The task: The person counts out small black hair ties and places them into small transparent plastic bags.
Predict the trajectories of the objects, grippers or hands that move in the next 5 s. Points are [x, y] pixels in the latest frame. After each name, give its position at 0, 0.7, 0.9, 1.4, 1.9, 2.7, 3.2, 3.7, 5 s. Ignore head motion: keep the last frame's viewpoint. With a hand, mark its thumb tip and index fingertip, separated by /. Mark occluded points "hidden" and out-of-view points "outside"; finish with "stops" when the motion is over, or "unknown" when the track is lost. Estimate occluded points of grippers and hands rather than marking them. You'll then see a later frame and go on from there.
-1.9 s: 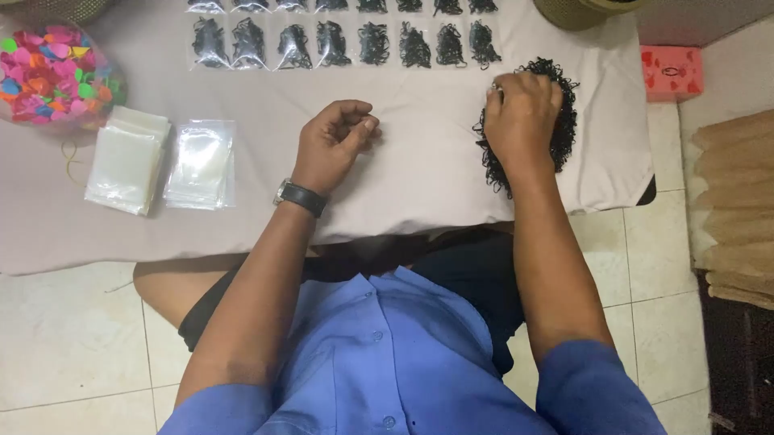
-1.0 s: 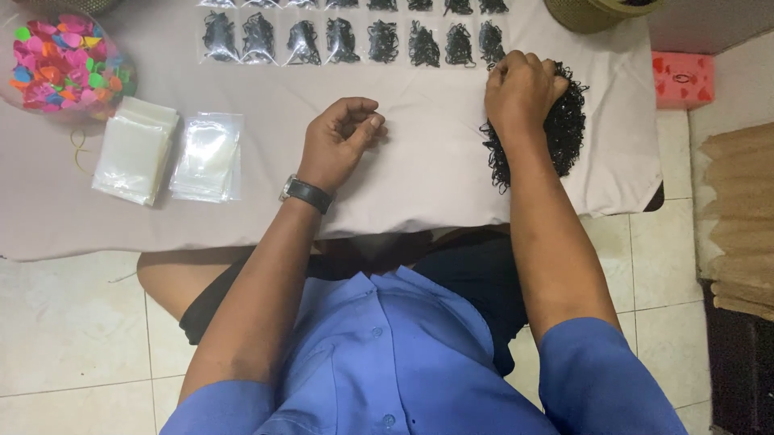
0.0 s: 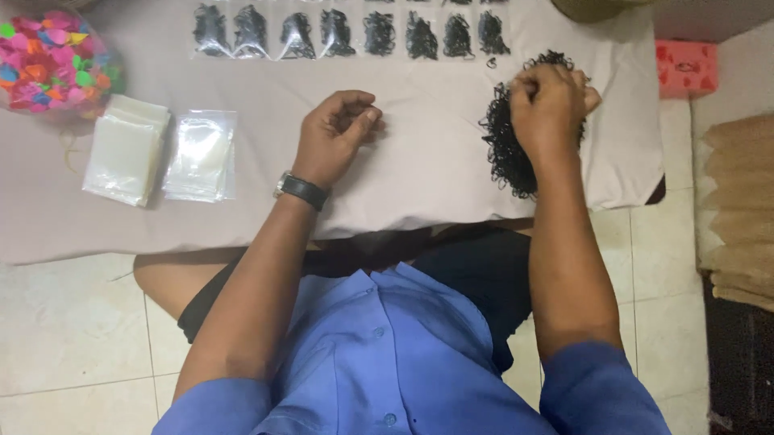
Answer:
large pile of black hair ties: [532, 126] [532, 125] [531, 123] [529, 123] [528, 121] [533, 122] [528, 118] [530, 116] [515, 119]
right hand: [519, 85]/[517, 85] [513, 99]/[511, 95] [565, 92]/[584, 77] [549, 112]/[554, 93] [554, 150]/[564, 134] [537, 200]/[535, 192] [533, 147]/[556, 125] [529, 130]/[535, 113] [547, 79]/[552, 65]

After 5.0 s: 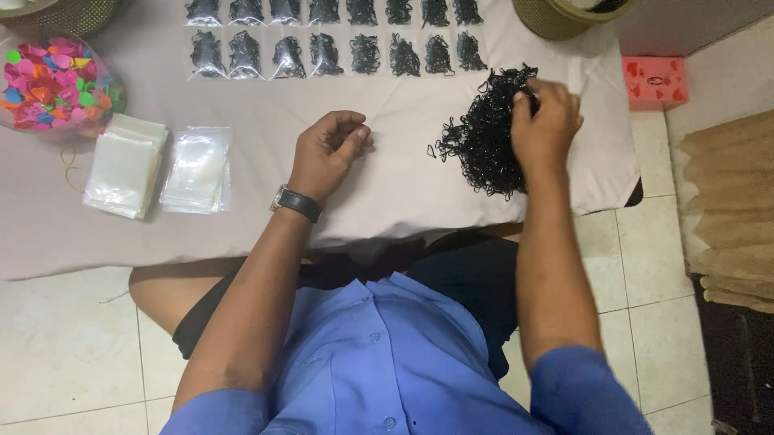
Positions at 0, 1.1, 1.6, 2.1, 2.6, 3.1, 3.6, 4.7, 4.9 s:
small transparent plastic bag: [197, 169] [197, 169] [197, 169] [197, 169] [197, 169] [197, 168] [193, 188] [366, 165] [365, 169]
large pile of black hair ties: [496, 133] [497, 138] [502, 139] [503, 142] [495, 138] [486, 143] [496, 137] [507, 145] [507, 145]
left hand: [364, 133]/[364, 122] [359, 128]/[360, 118] [359, 126]/[360, 117] [359, 127]/[360, 117] [352, 130]/[357, 116] [204, 190]/[204, 186] [184, 192]/[187, 192] [357, 187]/[351, 175] [357, 186]/[346, 169]
right hand: [522, 95]/[527, 83] [485, 73]/[505, 64] [504, 105]/[505, 107] [547, 93]/[551, 95] [516, 119]/[517, 104] [502, 131]/[506, 117] [502, 158]/[503, 146] [378, 173]/[378, 168] [368, 182]/[368, 186]

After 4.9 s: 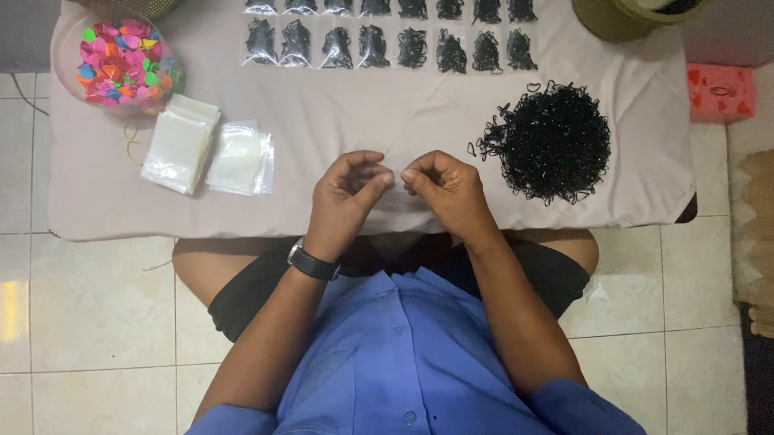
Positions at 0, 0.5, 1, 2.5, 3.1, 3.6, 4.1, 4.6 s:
small transparent plastic bag: [400, 160] [401, 181] [402, 174] [420, 159] [417, 131] stops
left hand: [392, 175]/[383, 157] [390, 173]/[394, 183] [391, 174]/[391, 186] [419, 171]/[418, 132] [409, 146]/[392, 103] stops
right hand: [403, 172]/[403, 176] [406, 173]/[406, 187] [412, 171]/[415, 171] [441, 169]/[435, 145] [505, 134]/[504, 127] [423, 120]/[418, 114] [417, 122]/[415, 117] [448, 114]/[440, 102]

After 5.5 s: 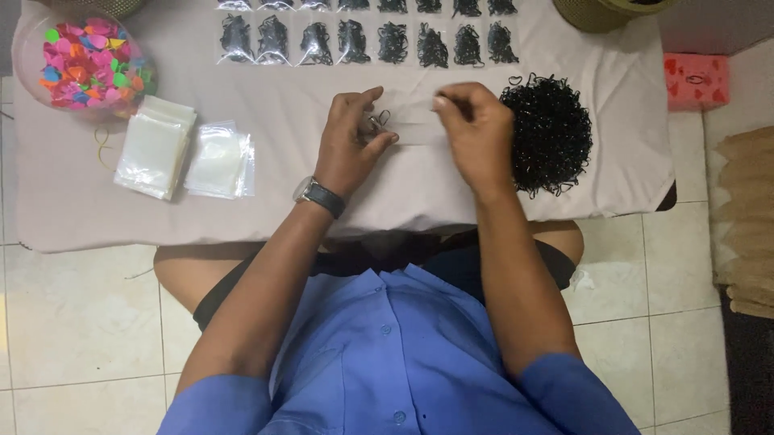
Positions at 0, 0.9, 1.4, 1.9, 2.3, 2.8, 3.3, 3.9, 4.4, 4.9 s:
right hand: [437, 101]/[436, 92] [398, 83]/[391, 81] [489, 97]/[499, 94] [489, 99]/[485, 91] [400, 89]/[399, 87] [398, 92]/[390, 85] [482, 106]/[484, 95] [485, 108]/[484, 102] [401, 92]/[395, 86] [400, 83]/[396, 74]

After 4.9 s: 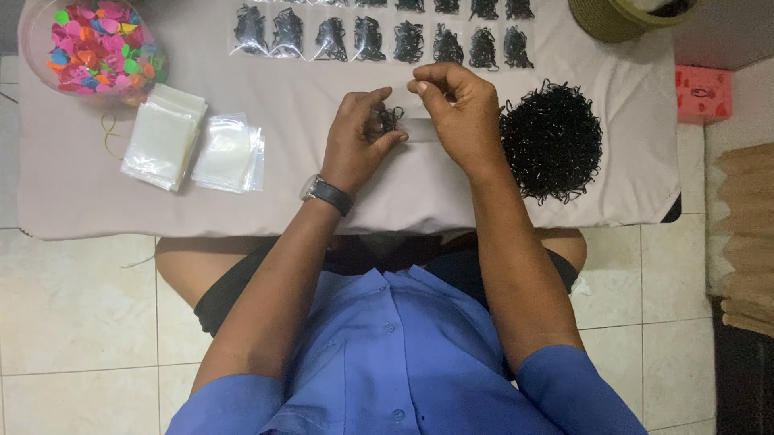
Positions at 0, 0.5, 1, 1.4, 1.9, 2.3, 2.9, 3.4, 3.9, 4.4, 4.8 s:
small transparent plastic bag: [408, 116] [411, 115] [415, 117] [412, 116] [414, 116] [415, 118] [410, 119] [410, 117] [395, 114] [403, 109] [387, 107]
small bunch of black hair ties: [386, 120] [386, 119] [389, 120] [388, 117] [389, 117] [390, 118] [390, 119] [388, 116] [382, 109] [378, 105] [372, 102]
left hand: [404, 134]/[390, 90] [403, 135]/[389, 90] [405, 137]/[392, 92] [403, 136]/[388, 91] [405, 135]/[390, 90] [405, 137]/[392, 92] [404, 138]/[392, 91] [403, 136]/[389, 90] [398, 128]/[379, 83] [393, 122]/[373, 80] [390, 118]/[365, 78]
right hand: [419, 84]/[416, 75] [472, 114]/[482, 100] [460, 92]/[464, 82] [457, 89]/[453, 77] [502, 145]/[501, 137] [469, 110]/[474, 101] [413, 95]/[417, 98] [431, 77]/[423, 79] [411, 107]/[417, 109] [446, 104]/[441, 94] [399, 97]/[405, 78]

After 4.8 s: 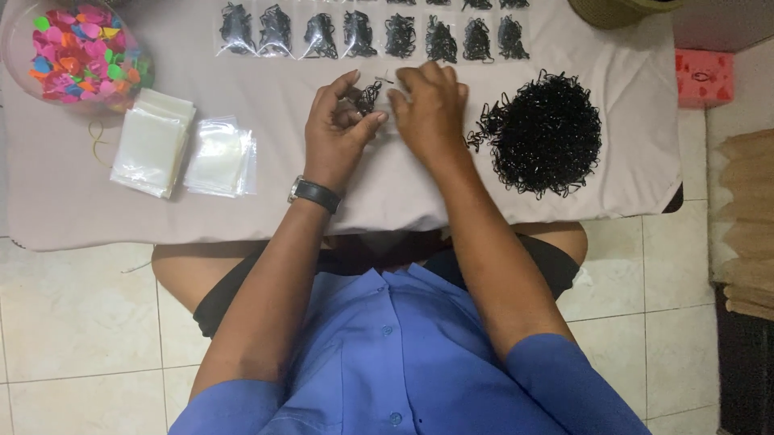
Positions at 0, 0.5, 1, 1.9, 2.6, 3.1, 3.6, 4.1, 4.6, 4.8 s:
small transparent plastic bag: [380, 104] [392, 103] [400, 111] [402, 114] [401, 113] [396, 115] [391, 121] [402, 126] stops
small bunch of black hair ties: [364, 99] [368, 99] [377, 108] [384, 113] [382, 111] [387, 117] [383, 122] [393, 127] [390, 126] [386, 127]
left hand: [383, 115]/[356, 75] [385, 115]/[360, 74] [395, 124]/[372, 80] [397, 136]/[383, 86] [397, 133]/[381, 85] [390, 124]/[383, 89] [391, 137]/[384, 106] [396, 143]/[394, 123] [395, 143]/[394, 119] [395, 143]/[392, 113]
right hand: [391, 93]/[397, 73] [470, 107]/[472, 107] [523, 119]/[528, 115] [409, 93]/[405, 83] [418, 75]/[404, 60] [420, 111]/[406, 100] [507, 129]/[510, 110] [441, 103]/[448, 90] [419, 105]/[407, 95] [432, 104]/[417, 86]

